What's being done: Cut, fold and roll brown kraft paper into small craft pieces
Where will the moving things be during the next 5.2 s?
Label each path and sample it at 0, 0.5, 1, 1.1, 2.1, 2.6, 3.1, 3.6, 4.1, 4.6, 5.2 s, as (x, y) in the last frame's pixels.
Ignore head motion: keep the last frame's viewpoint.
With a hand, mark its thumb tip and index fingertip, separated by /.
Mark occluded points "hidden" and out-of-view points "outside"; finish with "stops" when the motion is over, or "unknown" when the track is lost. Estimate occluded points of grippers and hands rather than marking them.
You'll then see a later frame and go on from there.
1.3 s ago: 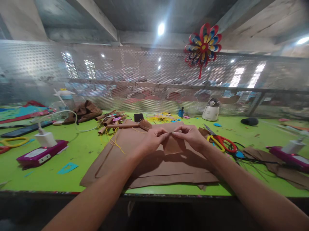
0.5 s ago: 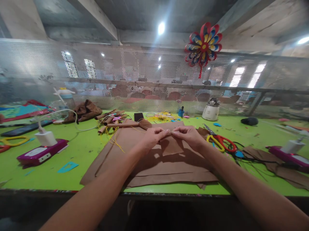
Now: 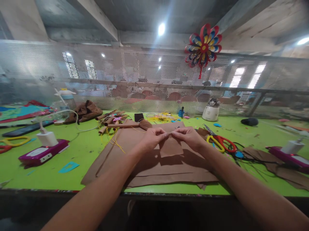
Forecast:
small folded brown kraft paper piece: (171, 146) (171, 146) (172, 147) (172, 148) (174, 145) (173, 146) (172, 144) (172, 143) (172, 141) (170, 149) (165, 159)
left hand: (170, 135)/(166, 139) (168, 135)/(165, 140) (170, 136)/(165, 143) (170, 137)/(165, 144) (169, 136)/(166, 139) (170, 136)/(166, 141) (167, 135)/(163, 140) (166, 135)/(162, 140) (166, 134)/(163, 138) (170, 138)/(171, 140) (166, 148)/(157, 153)
right hand: (172, 134)/(176, 140) (173, 133)/(179, 141) (171, 136)/(172, 140) (171, 136)/(172, 141) (172, 134)/(173, 136) (172, 135)/(174, 138) (176, 131)/(178, 135) (176, 132)/(179, 136) (178, 133)/(173, 127) (175, 140)/(174, 143) (171, 149)/(174, 153)

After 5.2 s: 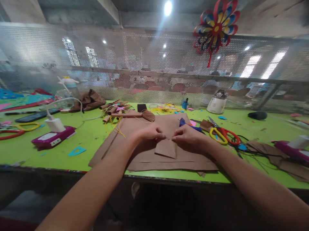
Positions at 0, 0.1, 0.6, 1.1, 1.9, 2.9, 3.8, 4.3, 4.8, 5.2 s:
left hand: (168, 138)/(158, 142) (167, 137)/(157, 140) (164, 138)/(161, 141) (162, 140)/(163, 142) (161, 139)/(160, 143) (166, 137)/(158, 143) stops

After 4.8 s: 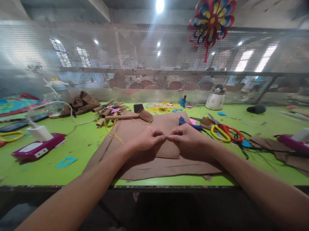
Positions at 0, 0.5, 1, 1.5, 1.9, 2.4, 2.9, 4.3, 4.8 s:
right hand: (169, 139)/(178, 144) (173, 138)/(173, 141) (174, 140)/(167, 135) (171, 144)/(170, 148) (169, 145)/(167, 147) (169, 145)/(168, 148) (174, 147)/(176, 152) (178, 147)/(180, 150) (175, 142)/(170, 140)

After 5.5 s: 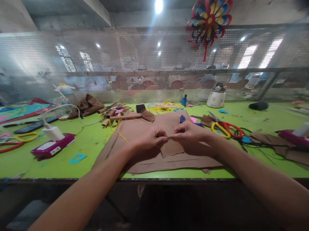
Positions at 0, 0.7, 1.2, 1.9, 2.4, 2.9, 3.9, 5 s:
small folded brown kraft paper piece: (171, 148) (171, 138) (165, 137) (171, 151) (170, 152) (168, 151) (169, 149) (167, 148)
left hand: (168, 141)/(165, 145) (164, 135)/(160, 138) (169, 141)/(173, 142) (167, 143)/(166, 146) (165, 144)/(165, 146) (165, 144)/(165, 147) (165, 145)/(161, 148) (161, 145)/(159, 146)
right hand: (174, 138)/(180, 141) (179, 126)/(171, 124) (176, 138)/(175, 138) (171, 142)/(171, 146) (174, 145)/(173, 149) (174, 149)/(175, 152) (175, 145)/(178, 147) (172, 147)/(173, 148)

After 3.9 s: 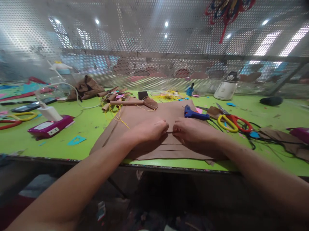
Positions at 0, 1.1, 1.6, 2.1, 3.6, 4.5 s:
small folded brown kraft paper piece: (170, 138) (168, 137) (165, 132) (170, 131) (174, 130) (177, 126)
left hand: (167, 134)/(162, 136) (162, 133)/(160, 134) (166, 128)/(163, 133) (169, 123)/(168, 130) unknown
right hand: (177, 134)/(181, 137) (174, 136)/(175, 137) (176, 130)/(173, 131) (177, 127)/(172, 123) (177, 121)/(179, 126) (181, 115)/(180, 121)

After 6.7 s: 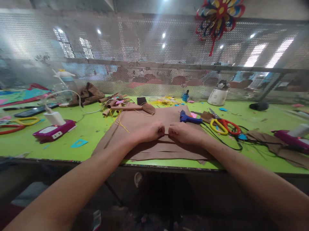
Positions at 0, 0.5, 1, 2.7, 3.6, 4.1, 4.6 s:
small folded brown kraft paper piece: (167, 139) (166, 138) (165, 138) (167, 133) (168, 135) (170, 134) (171, 127)
right hand: (171, 135)/(172, 138) (173, 137)/(176, 139) (171, 135)/(174, 138) (172, 128)/(173, 134) (173, 127)/(173, 131) (176, 129)/(175, 130) (180, 120)/(174, 118)

